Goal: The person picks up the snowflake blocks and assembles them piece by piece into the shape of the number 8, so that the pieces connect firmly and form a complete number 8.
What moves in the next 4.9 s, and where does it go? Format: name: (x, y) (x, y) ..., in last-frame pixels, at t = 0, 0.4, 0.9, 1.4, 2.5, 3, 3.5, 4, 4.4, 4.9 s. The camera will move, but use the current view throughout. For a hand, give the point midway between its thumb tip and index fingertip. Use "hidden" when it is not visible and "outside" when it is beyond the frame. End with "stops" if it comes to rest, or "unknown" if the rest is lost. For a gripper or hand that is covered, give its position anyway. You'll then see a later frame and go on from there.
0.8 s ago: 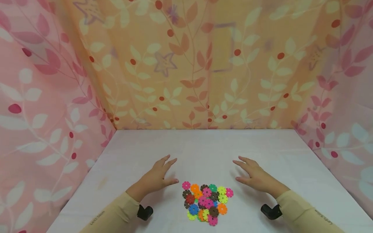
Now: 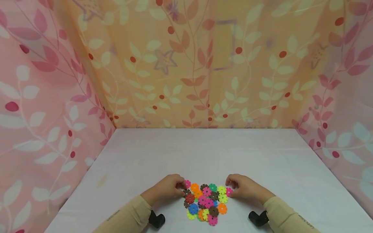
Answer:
brown snowflake block: (187, 193) (187, 192) (186, 189) (199, 184) (202, 184) (203, 184) (204, 189) stops
pink snowflake block: (229, 192) (230, 193) (231, 191) (218, 181) (209, 184) (209, 183) (208, 186) (203, 180) stops
left hand: (185, 194) (185, 195) (184, 189) (197, 186) (202, 185) (203, 185) (202, 189) stops
right hand: (228, 192) (229, 194) (230, 192) (218, 184) (209, 187) (208, 186) (216, 186) (224, 199) (222, 199) (223, 197)

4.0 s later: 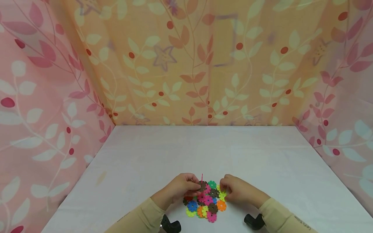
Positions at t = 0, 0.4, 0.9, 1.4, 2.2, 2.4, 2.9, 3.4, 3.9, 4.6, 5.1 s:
yellow snowflake block: (221, 188) (222, 193) (224, 192) (220, 188) (210, 183) (210, 183) (207, 186) (209, 182) (205, 184) (203, 193) (202, 198)
yellow snowflake block: (223, 195) (223, 195) (223, 195) (223, 195) (223, 195) (223, 195) (223, 195) (223, 195) (223, 195) (225, 195) (216, 183)
left hand: (200, 187) (199, 187) (199, 187) (200, 186) (201, 184) (202, 184) (202, 187) (201, 177) (199, 174) (202, 181) (204, 184)
right hand: (223, 197) (221, 197) (222, 194) (220, 191) (210, 189) (209, 189) (210, 192) (209, 188) (211, 189) (225, 198) (216, 184)

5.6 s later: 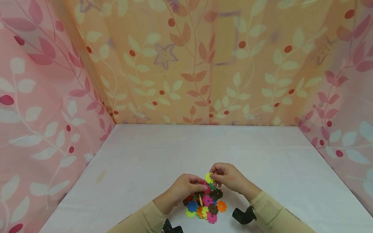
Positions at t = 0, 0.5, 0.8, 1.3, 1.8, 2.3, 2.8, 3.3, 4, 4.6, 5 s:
pink snowflake block: (203, 183) (203, 183) (204, 184) (202, 188) (198, 188) stops
yellow snowflake block: (210, 178) (208, 178) (207, 179) (205, 181) (201, 181) stops
pink snowflake block: (207, 190) (207, 190) (207, 190) (207, 190) (207, 190) (208, 186) (208, 179) stops
left hand: (207, 187) (207, 186) (207, 186) (205, 183) (201, 183) stops
right hand: (210, 178) (208, 178) (207, 179) (204, 180) (206, 187) (206, 190) (208, 182) stops

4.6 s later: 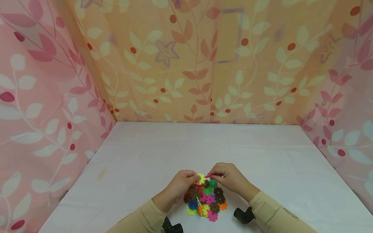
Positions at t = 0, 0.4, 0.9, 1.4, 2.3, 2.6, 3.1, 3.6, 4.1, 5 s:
brown snowflake block: (195, 194) (195, 195) (194, 194) (192, 194) (192, 194) (190, 189) (192, 192) (192, 193) (198, 198) (201, 204)
pink snowflake block: (197, 186) (197, 187) (196, 187) (195, 187) (195, 186) (192, 181) (195, 184) (194, 185) (200, 190) (200, 196)
yellow snowflake block: (199, 201) (199, 202) (198, 201) (196, 201) (196, 201) (193, 196) (195, 199) (195, 200) (202, 204) (206, 209)
yellow snowflake block: (200, 179) (200, 180) (200, 179) (199, 180) (199, 179) (196, 174) (199, 177) (198, 178) (202, 182) (197, 188)
pink snowflake block: (209, 175) (209, 176) (208, 175) (206, 177) (206, 175) (208, 172) (205, 173) (205, 174) (206, 176) (200, 178)

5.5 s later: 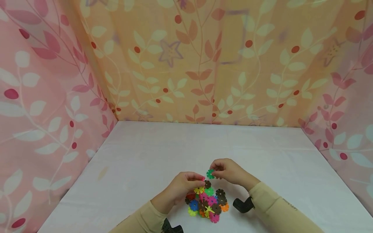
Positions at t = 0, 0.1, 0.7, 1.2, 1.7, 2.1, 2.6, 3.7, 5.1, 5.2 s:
brown snowflake block: (203, 205) (203, 205) (204, 207) (203, 205) (204, 205) (203, 206) hidden hidden (194, 203) (194, 203)
yellow snowflake block: (209, 210) (209, 210) (209, 212) (209, 210) (208, 212) (208, 213) (203, 212) (207, 210) (198, 208) (198, 208)
pink snowflake block: (202, 179) (202, 179) (202, 181) (203, 180) (203, 181) (204, 184) (205, 181) (207, 185) (209, 181) (209, 182)
left hand: (204, 182) (204, 183) (206, 185) (206, 182) (207, 185) (208, 186) (208, 183) (210, 188) stops

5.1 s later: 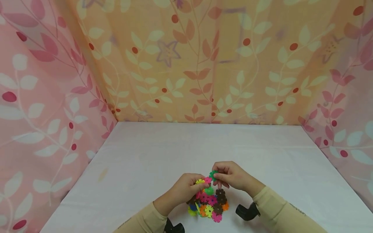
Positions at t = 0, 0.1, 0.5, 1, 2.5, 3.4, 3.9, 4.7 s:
brown snowflake block: (193, 203) (193, 203) (195, 196) (208, 201) (212, 208) (213, 205) (210, 211) (205, 212)
pink snowflake block: (198, 194) (198, 194) (199, 188) (206, 194) (205, 200) (206, 197) (204, 202) (201, 203)
yellow snowflake block: (197, 208) (197, 208) (199, 202) (214, 205) (220, 211) (220, 207) (218, 214) (213, 218)
yellow snowflake block: (200, 183) (201, 184) (201, 176) (205, 186) (201, 191) (201, 189) (201, 193) (199, 194)
pink snowflake block: (208, 181) (208, 181) (209, 175) (207, 178) (202, 183) (201, 181) (202, 184) (201, 186)
green snowflake block: (213, 175) (213, 175) (213, 169) (209, 171) (202, 175) (201, 173) (202, 176) (204, 178)
brown snowflake block: (220, 193) (220, 193) (220, 193) (220, 193) (212, 174) (210, 171) (209, 171) (208, 174)
left hand: (208, 188) (208, 189) (209, 183) (213, 177) (205, 178) (204, 176) (205, 179) (206, 179)

